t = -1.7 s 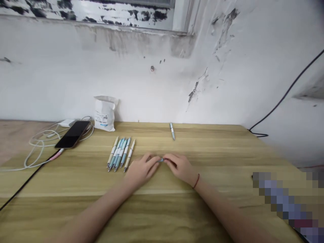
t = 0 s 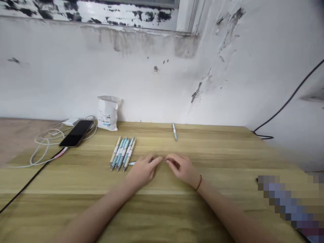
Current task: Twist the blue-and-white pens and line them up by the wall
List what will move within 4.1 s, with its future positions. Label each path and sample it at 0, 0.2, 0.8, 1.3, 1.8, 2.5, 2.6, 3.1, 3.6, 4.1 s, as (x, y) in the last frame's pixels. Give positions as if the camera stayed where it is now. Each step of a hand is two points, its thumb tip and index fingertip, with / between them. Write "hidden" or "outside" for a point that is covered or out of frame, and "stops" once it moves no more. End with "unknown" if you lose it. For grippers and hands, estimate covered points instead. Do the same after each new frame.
blue-and-white pen: (145, 161) (145, 161) (146, 162) (148, 161) (153, 160) stops
right hand: (169, 161)/(166, 161) (171, 160)/(167, 161) (169, 162)/(164, 162) (170, 160)/(167, 161) (172, 157)/(170, 157) (173, 157)/(170, 156) (172, 157)/(170, 156) (170, 160)/(167, 159) stops

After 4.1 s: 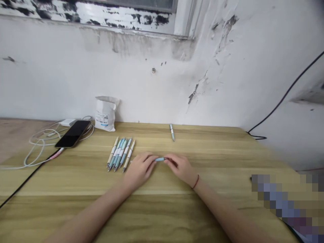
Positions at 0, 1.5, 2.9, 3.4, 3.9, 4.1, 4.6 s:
blue-and-white pen: (151, 161) (151, 162) (151, 161) (161, 154) (162, 145) (186, 131) (180, 132)
left hand: (155, 163)/(159, 157) (156, 164)/(160, 159) (156, 163)/(160, 159) (151, 156)/(153, 154) (152, 147)/(151, 139) (163, 143)/(159, 132) (176, 140)/(175, 134)
right hand: (166, 161)/(164, 160) (167, 165)/(166, 163) (168, 160)/(167, 164) (178, 151)/(174, 154) (180, 150)/(177, 151) (194, 140)/(191, 143) (181, 140)/(183, 144)

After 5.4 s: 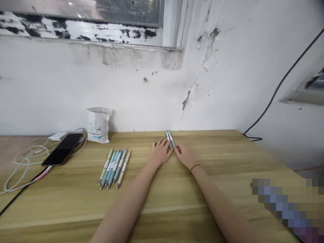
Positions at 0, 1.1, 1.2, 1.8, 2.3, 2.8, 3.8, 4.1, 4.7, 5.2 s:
cream-and-white pen: (124, 169) (124, 169) (124, 169) (124, 169) (124, 169) (124, 169) (148, 162) (150, 166) (146, 166) (146, 166)
left hand: (173, 148)/(171, 141) (173, 149)/(171, 141) (173, 149)/(171, 141) (172, 149)/(171, 141) (171, 149)/(172, 141) (155, 147)/(155, 144) (144, 161)/(147, 152) (148, 168)/(149, 162) (145, 167)/(146, 164) (146, 167)/(147, 165)
right hand: (175, 147)/(176, 149) (174, 147)/(175, 149) (175, 147)/(175, 149) (174, 147)/(174, 148) (173, 147)/(172, 146) (174, 146)/(174, 144) (149, 175)/(150, 173) (155, 169)/(155, 174) (161, 165)/(159, 168) (160, 163)/(159, 165)

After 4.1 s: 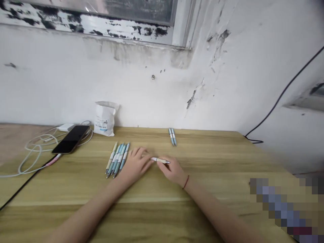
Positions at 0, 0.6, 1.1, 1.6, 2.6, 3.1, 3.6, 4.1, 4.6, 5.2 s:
cream-and-white pen: (154, 159) (150, 159) (150, 159) (149, 158) (147, 161) (144, 161) (142, 160) (147, 159) (145, 158) (148, 160)
right hand: (158, 162)/(158, 167) (164, 159)/(162, 162) (163, 157)/(161, 159) (162, 157)/(161, 154) (162, 158)/(159, 158) (163, 156)/(162, 155) (165, 156)/(164, 155) (165, 153)/(165, 154) (164, 155)/(163, 154) (162, 158)/(160, 156)

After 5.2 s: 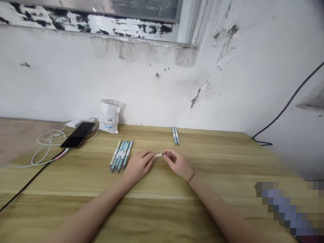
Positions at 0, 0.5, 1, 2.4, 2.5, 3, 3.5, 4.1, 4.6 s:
cream-and-white pen: (150, 157) (151, 157) (150, 156) (147, 158) (148, 156) (189, 136) (181, 136) stops
left hand: (153, 159)/(157, 154) (153, 159)/(158, 155) (154, 159)/(158, 154) (153, 159)/(157, 156) (153, 158)/(157, 155) (150, 158)/(155, 152) (151, 159)/(156, 157) (148, 156)/(151, 154) (132, 149)/(132, 147)
right hand: (164, 156)/(162, 154) (164, 157)/(163, 155) (165, 155)/(163, 158) (163, 158)/(162, 163) (163, 157)/(163, 162) (194, 139)/(192, 145) (184, 143)/(185, 146) (182, 143)/(182, 144) (177, 146)/(174, 146)

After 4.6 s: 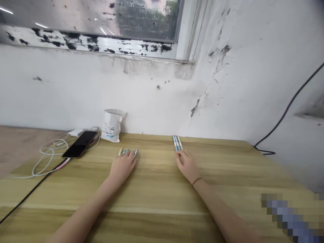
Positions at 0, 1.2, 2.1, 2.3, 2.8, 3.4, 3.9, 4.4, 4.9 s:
blue-and-white pen: (130, 162) (151, 164) (148, 169) (148, 168) (148, 168) (148, 168) (148, 168) (147, 170) (144, 170)
left hand: (134, 158)/(134, 157) (150, 166)/(151, 162) (154, 171)/(155, 166) (154, 170)/(153, 168) (153, 169)/(157, 164) (150, 171)/(158, 164) (151, 171)/(159, 164) (155, 171)/(159, 165) (153, 173)/(161, 165)
right hand: (179, 156)/(176, 156) (165, 166)/(162, 166) (165, 166)/(162, 167) (164, 165)/(163, 167) (164, 165)/(162, 168) (164, 167)/(161, 163) stops

